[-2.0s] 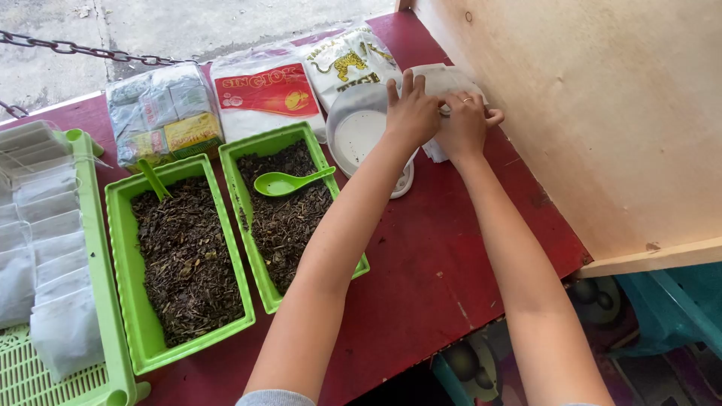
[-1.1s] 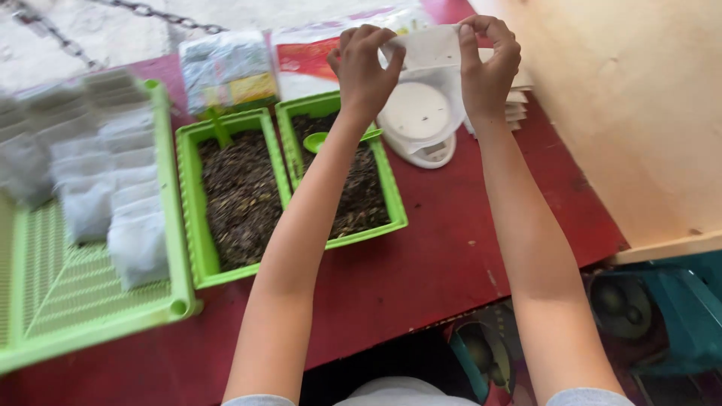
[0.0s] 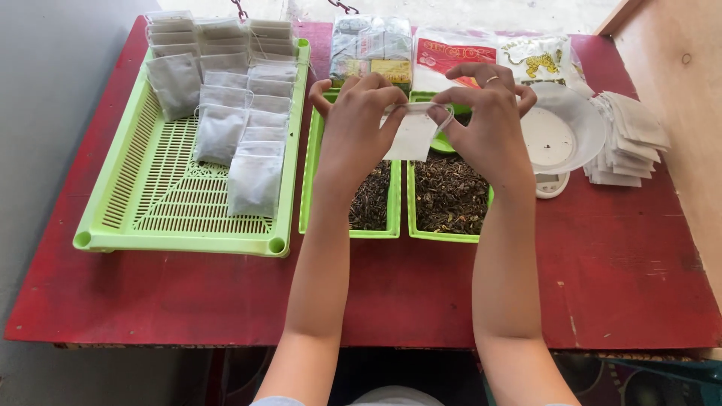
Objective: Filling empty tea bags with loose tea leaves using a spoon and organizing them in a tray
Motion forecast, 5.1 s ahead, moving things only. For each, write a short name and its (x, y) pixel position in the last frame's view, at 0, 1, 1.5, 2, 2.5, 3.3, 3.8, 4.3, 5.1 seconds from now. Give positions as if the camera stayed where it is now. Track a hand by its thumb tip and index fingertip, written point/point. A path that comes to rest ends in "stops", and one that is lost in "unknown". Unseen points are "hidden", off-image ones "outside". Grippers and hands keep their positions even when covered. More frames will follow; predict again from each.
white drawstring tea bag: (413, 131) (420, 141) (411, 120) (426, 112) (431, 118) (433, 112) (428, 117) (434, 115) (446, 92)
left hand: (406, 111)/(407, 110) (424, 122)/(416, 116) (405, 113)/(401, 116) (419, 113)/(418, 112) (430, 112)/(425, 121) (416, 106)/(415, 111) (414, 102)/(413, 105) (423, 104)/(413, 115) (414, 101)/(409, 108)
right hand: (431, 112)/(432, 111) (421, 117)/(434, 115) (437, 114)/(443, 117) (442, 119)/(443, 101) (436, 112)/(447, 107) (423, 134)/(440, 100) (439, 112)/(452, 108) (455, 98)/(469, 101) (456, 96)/(463, 83)

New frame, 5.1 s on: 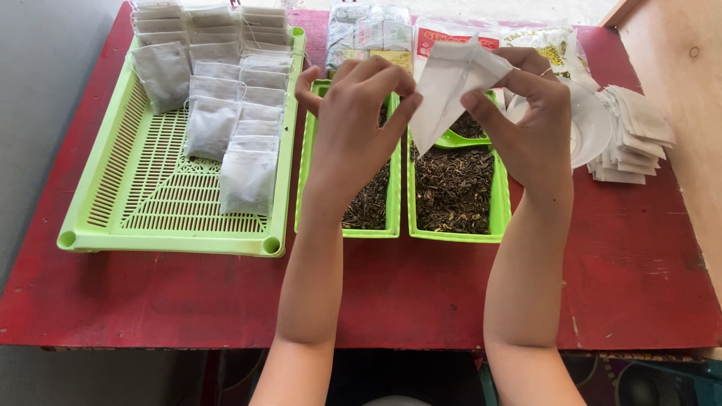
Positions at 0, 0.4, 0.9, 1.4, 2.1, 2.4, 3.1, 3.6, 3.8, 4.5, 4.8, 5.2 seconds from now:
white drawstring tea bag: (451, 88) (447, 101) (433, 126) (431, 126) (430, 126) (431, 120) (402, 114) (407, 117) stops
green plastic spoon: (461, 141) (461, 141) (461, 141) (461, 141) (461, 141) (461, 141) (461, 138) (461, 135) (462, 132) (463, 121) (470, 108) (464, 118)
left hand: (418, 97)/(411, 104) (458, 150)/(429, 95) (435, 156)/(425, 129) (447, 179)/(439, 92) (409, 151)/(441, 140) (425, 147)/(436, 116) (382, 136)/(378, 119) (385, 140)/(385, 121) (385, 142)/(386, 121) (389, 142)/(389, 120) (387, 143)/(387, 122) (384, 138)/(385, 124)
right hand: (462, 92)/(469, 78) (452, 109)/(452, 91) (454, 114)/(459, 103) (457, 111)/(463, 102) (456, 123)/(460, 106) (460, 127)/(459, 95) (492, 144)/(496, 138) (494, 146)/(495, 148) (500, 135)/(498, 139) (481, 108)/(476, 109) (495, 101)/(500, 96) (484, 115)/(485, 113)

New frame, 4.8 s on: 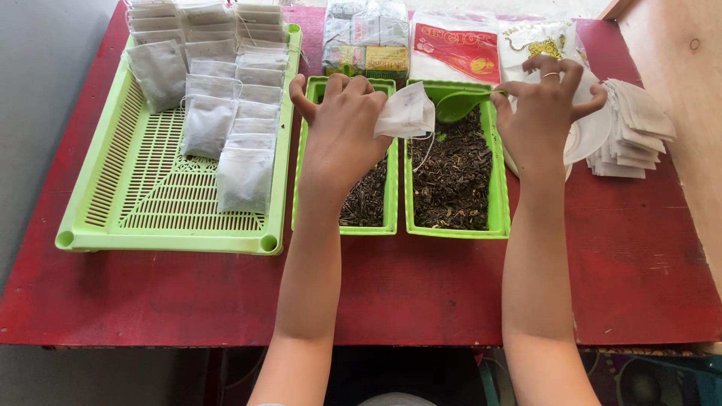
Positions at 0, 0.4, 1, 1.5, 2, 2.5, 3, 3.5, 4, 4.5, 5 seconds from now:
white drawstring tea bag: (405, 113) (404, 112) (404, 114) (400, 123) (419, 113) (417, 96) (405, 94) (408, 98) (410, 101) (403, 122) (415, 103)
green plastic spoon: (466, 103) (460, 113) (472, 119) (497, 107) (487, 87) (483, 68) (471, 104) (457, 131) (474, 120) (500, 95) (481, 73)
left hand: (383, 139)/(383, 118) (379, 134)/(380, 120) (379, 139)/(381, 120) (369, 144)/(374, 136) (422, 148)/(396, 140) (429, 126)/(402, 113) (403, 124)/(382, 114) (405, 127)/(386, 115) (408, 128)/(388, 118) (396, 148)/(378, 142) (427, 131)/(398, 121)
right hand: (492, 96)/(497, 90) (481, 110)/(482, 108) (501, 102)/(505, 103) (553, 80)/(546, 85) (547, 73)/(537, 79) (547, 90)/(541, 71) (496, 93)/(501, 92) (473, 120)/(473, 121) (499, 103)/(503, 101) (561, 77)/(555, 84) (546, 86)/(538, 68)

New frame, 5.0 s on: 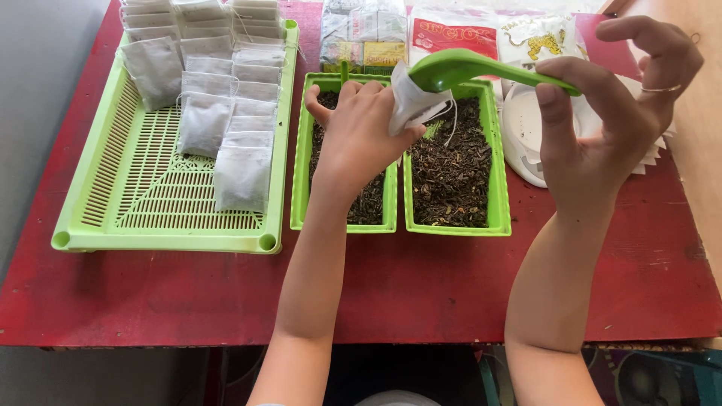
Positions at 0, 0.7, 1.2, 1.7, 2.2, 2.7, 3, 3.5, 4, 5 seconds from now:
white drawstring tea bag: (414, 99) (408, 98) (415, 92) (441, 95) (447, 95) (449, 99) (456, 96) (445, 74) (450, 57) (466, 67)
green plastic spoon: hidden (465, 115) (453, 133) stops
left hand: (426, 127)/(397, 118) (409, 125)/(383, 125) (418, 121)/(392, 109) (447, 133)/(414, 100) (415, 101)/(414, 94) (412, 98)/(412, 95) (441, 144)/(426, 91) (433, 121)/(418, 123) (423, 115)/(419, 120) (447, 133)/(433, 118)
right hand: (547, 81)/(539, 63) (497, 96)/(505, 101) (470, 111)/(474, 96) (453, 100)/(453, 83) (480, 83)/(475, 87) (489, 75)/(491, 84) (500, 72)/(501, 75) (451, 119)/(450, 87) (455, 109)/(460, 93) (460, 107)/(458, 105)

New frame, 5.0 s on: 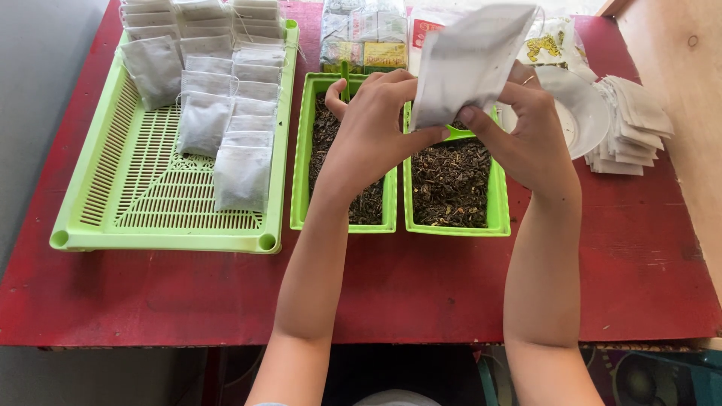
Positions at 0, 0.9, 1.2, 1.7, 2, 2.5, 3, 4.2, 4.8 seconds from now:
white drawstring tea bag: (466, 68) (463, 81) (471, 84) (470, 96) (466, 75) (478, 66) (479, 69) (471, 72) (485, 77)
left hand: (447, 133)/(433, 118) (449, 109)/(425, 114) (452, 100)/(432, 127) (463, 107)/(444, 124) (443, 82)/(424, 114) (442, 79)/(426, 98) (450, 99)/(437, 95) (443, 95)/(428, 99) (441, 98)/(423, 107)
right hand: (460, 108)/(458, 106) (456, 116)/(457, 79) (473, 92)/(470, 84) (462, 109)/(464, 93) (448, 127)/(450, 114) (449, 109)/(452, 101) (450, 108)/(454, 84) (448, 108)/(450, 86) (456, 102)/(465, 64)

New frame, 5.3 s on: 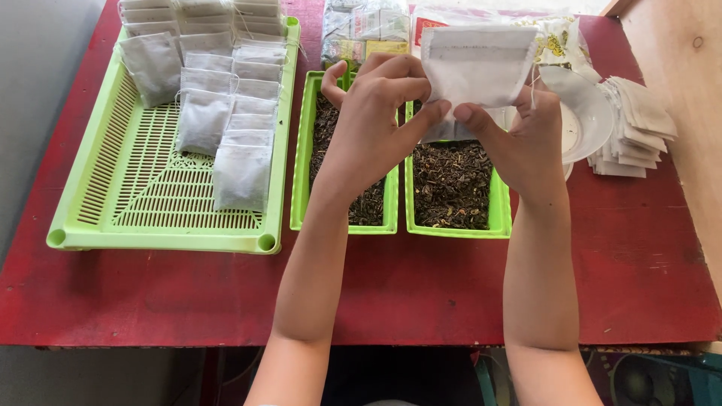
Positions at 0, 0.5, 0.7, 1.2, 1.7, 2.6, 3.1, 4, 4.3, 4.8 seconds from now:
white drawstring tea bag: (474, 77) (479, 90) (474, 87) (468, 99) (441, 112) (456, 121) (451, 120) (439, 110) (439, 102) (439, 114)
left hand: (449, 105)/(419, 122) (436, 93)/(422, 100) (452, 109)/(437, 111) (457, 125)/(431, 116) (429, 97)/(421, 107) (454, 116)/(442, 94) (445, 101)/(442, 100) (415, 90)/(416, 92) (420, 91)/(421, 94) (421, 94)/(424, 94)
right hand: (454, 104)/(461, 93) (463, 104)/(483, 67) (457, 108)/(465, 86) (490, 92)/(491, 84) (543, 115)/(511, 76) (469, 99)/(482, 102) (500, 85)/(470, 90) (480, 85)/(486, 84) (471, 106)/(476, 77) (472, 93)/(478, 92)

